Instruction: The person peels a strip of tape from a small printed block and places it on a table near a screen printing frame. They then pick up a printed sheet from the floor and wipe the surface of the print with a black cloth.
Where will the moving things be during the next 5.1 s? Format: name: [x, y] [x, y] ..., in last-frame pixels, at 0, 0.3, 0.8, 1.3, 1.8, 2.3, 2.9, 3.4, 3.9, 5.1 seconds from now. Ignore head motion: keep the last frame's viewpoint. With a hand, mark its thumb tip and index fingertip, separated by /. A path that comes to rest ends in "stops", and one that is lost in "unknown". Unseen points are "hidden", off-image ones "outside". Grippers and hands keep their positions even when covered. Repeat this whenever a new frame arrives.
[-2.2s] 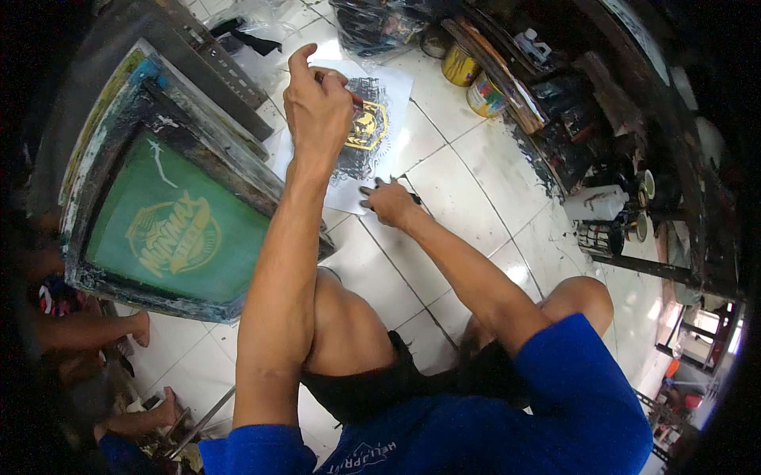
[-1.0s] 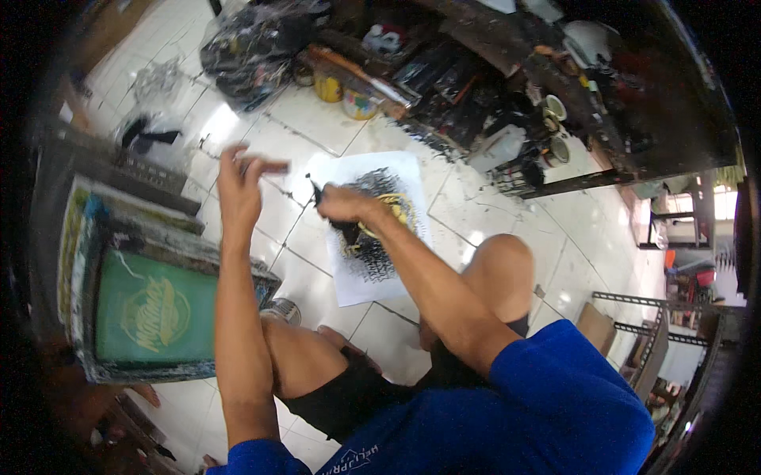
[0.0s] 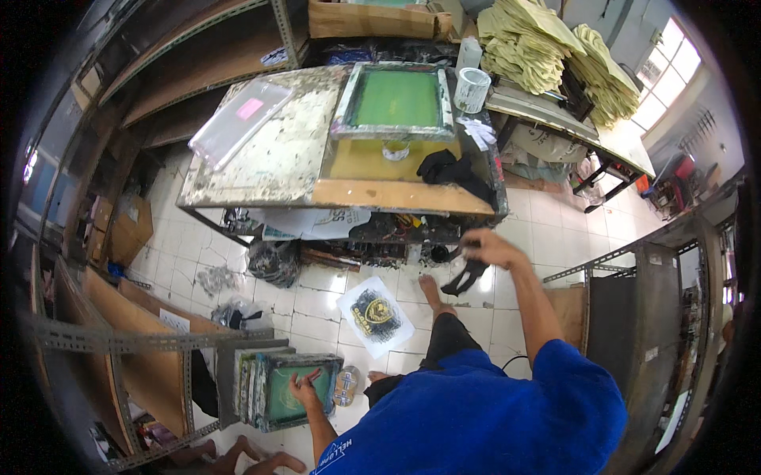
black cloth: [468, 272] [519, 130] [487, 33] [478, 45] [516, 57] [509, 62] [494, 38] [483, 42] [493, 41] [392, 300]
small red-brown block: [312, 376] [347, 383] [354, 361] [371, 366] [372, 359] [371, 366] [374, 373] [392, 385] [366, 366] [375, 306]
translucent plastic jug: [468, 56] [468, 56] [468, 56] [472, 64] [485, 56] [477, 56] [472, 61] [476, 71] [464, 63] hidden
left hand: [303, 376]/[296, 372] [333, 380]/[322, 382] [347, 354]/[332, 368] [360, 363]/[347, 376] [363, 358]/[348, 368] [362, 362]/[348, 373] [365, 371]/[352, 380] [386, 384]/[375, 390] [364, 369]/[360, 371] [378, 311]/[372, 309]
right hand: [463, 257]/[462, 250] [528, 123]/[534, 106] [481, 35]/[488, 30] [474, 57]/[482, 39] [509, 48]/[509, 51] [507, 53]/[504, 54] [484, 45]/[495, 38] [480, 43]/[484, 36] [507, 24]/[515, 18] [390, 299]/[390, 294]

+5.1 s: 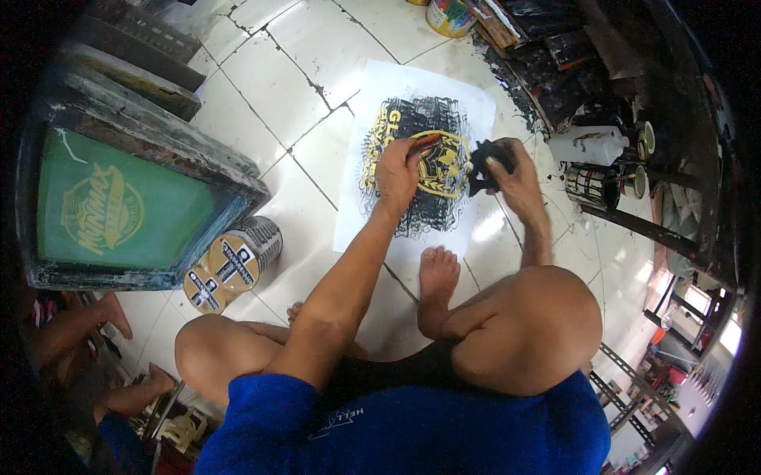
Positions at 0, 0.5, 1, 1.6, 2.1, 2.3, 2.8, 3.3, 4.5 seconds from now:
black cloth: [487, 164] [424, 151] [435, 148] [442, 140] [428, 149] [422, 156] [452, 136] [426, 151] [464, 149]
small red-brown block: [424, 142] [406, 162] [413, 156] [418, 152] [411, 158] [410, 162] [424, 149] [413, 162] [425, 155]
left hand: [418, 156]/[415, 141] [412, 164]/[407, 155] [416, 164]/[411, 156] [415, 166]/[410, 157] [415, 166]/[410, 157] [415, 166]/[410, 158] [417, 166]/[411, 158] [415, 165]/[410, 157] [408, 157]/[403, 138]
right hand: [489, 160]/[494, 150] [433, 155]/[439, 139] [441, 151]/[442, 136] [439, 150]/[441, 138] [437, 150]/[440, 137] [431, 154]/[433, 142] [455, 140]/[460, 129] [427, 155]/[431, 140] [461, 137]/[463, 126]

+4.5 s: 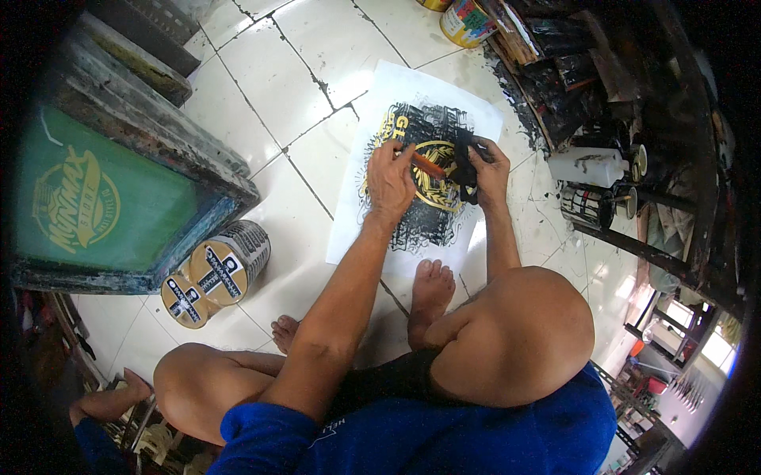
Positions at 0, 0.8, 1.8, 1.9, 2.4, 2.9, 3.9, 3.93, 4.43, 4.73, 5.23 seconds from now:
black cloth: [466, 162] [436, 164] [427, 141] [428, 135] [423, 138] [426, 128] [423, 138] [425, 139] [428, 139] [427, 140] [439, 115]
small red-brown block: [428, 165] [418, 156] [419, 146] [420, 145] [428, 135] [424, 148] hidden hidden hidden [430, 135] [430, 142]
left hand: [409, 166]/[407, 146] [425, 175]/[410, 127] [421, 156]/[401, 120] stops
right hand: [464, 149]/[467, 138] [437, 169]/[441, 154] [430, 145]/[435, 133] [429, 139]/[433, 126] [432, 140]/[434, 127] [434, 140]/[432, 127] [426, 140]/[427, 128] [426, 142]/[427, 130] [433, 144]/[434, 132] [434, 147]/[434, 135] [443, 122]/[443, 109]

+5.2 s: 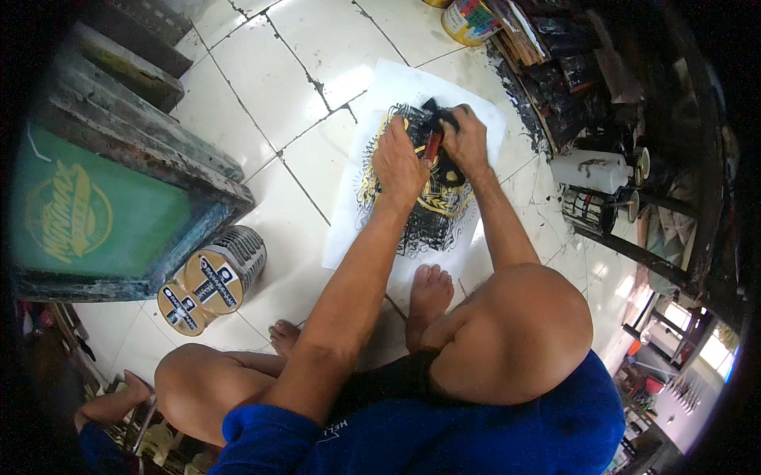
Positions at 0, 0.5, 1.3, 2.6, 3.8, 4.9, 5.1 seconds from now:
black cloth: [442, 116] [458, 142] [429, 139] [433, 138] [426, 141] [458, 151] [461, 154]
left hand: [426, 161]/[399, 120] [426, 163]/[409, 129] [424, 163]/[397, 122] [427, 160]/[402, 122] [423, 160]/[396, 121] [428, 154]/[432, 110] [438, 144]/[453, 116]
right hand: [446, 123]/[447, 111] [448, 144]/[453, 131] [435, 144]/[435, 131] [440, 140]/[441, 131] [433, 149]/[436, 140] [463, 139]/[466, 138] [470, 140]/[471, 139]

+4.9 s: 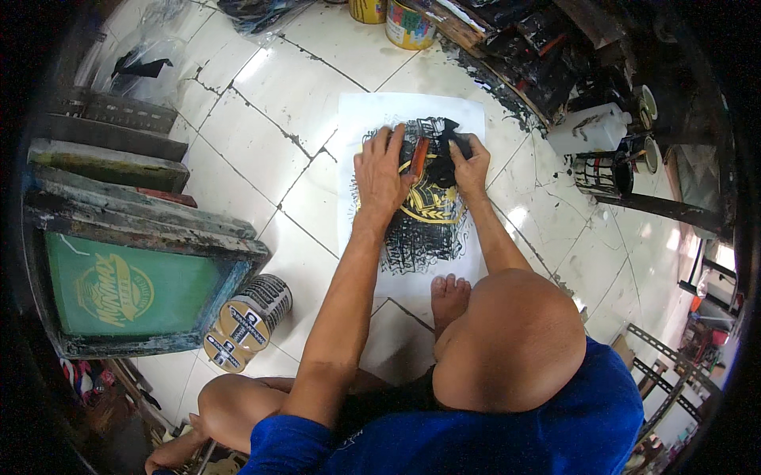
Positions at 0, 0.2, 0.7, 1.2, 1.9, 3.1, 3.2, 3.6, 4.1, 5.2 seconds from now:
black cloth: [447, 154] [451, 157] [450, 159] [455, 149] [365, 154] [369, 143] [367, 148] [379, 125] [416, 111] [367, 143]
small red-brown block: [420, 157] [418, 153] [382, 150] [367, 147] [359, 165] [363, 160] [360, 160] [368, 150] [370, 143] [363, 157]
left hand: [414, 168]/[401, 126] [419, 156]/[425, 124] [378, 142]/[356, 121] [366, 165]/[349, 152] [366, 166]/[355, 163] [367, 169]/[358, 163] [367, 166]/[356, 160] [366, 167]/[357, 162] [365, 166]/[357, 162] [368, 161]/[357, 152]
right hand: [448, 142]/[450, 139] [455, 141]/[456, 139] [457, 141]/[459, 137] [457, 131]/[460, 127] [368, 160]/[369, 144] [373, 148]/[378, 140] [375, 145]/[379, 136] [384, 132]/[390, 123] [415, 112]/[423, 108] [371, 148]/[374, 136]

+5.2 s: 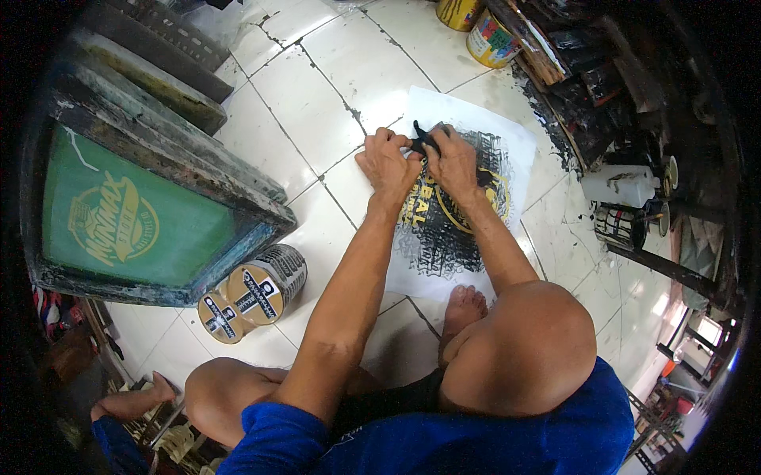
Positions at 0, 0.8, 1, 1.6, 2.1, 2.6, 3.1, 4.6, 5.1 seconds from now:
black cloth: [424, 140] [429, 131] [438, 123] [436, 129] [441, 125] [439, 121] [435, 131] [437, 140] [443, 132]
small red-brown block: [415, 152] [419, 146] [424, 140] [421, 142] [426, 140] [425, 141] [420, 147] [424, 149] [425, 144]
right hand: [427, 145]/[432, 136] [433, 139]/[436, 129] [444, 130]/[448, 121] [439, 125]/[442, 123] [445, 131]/[444, 118] [436, 130]/[437, 123] [438, 144]/[435, 132] [439, 144]/[440, 135] [441, 137]/[443, 127]

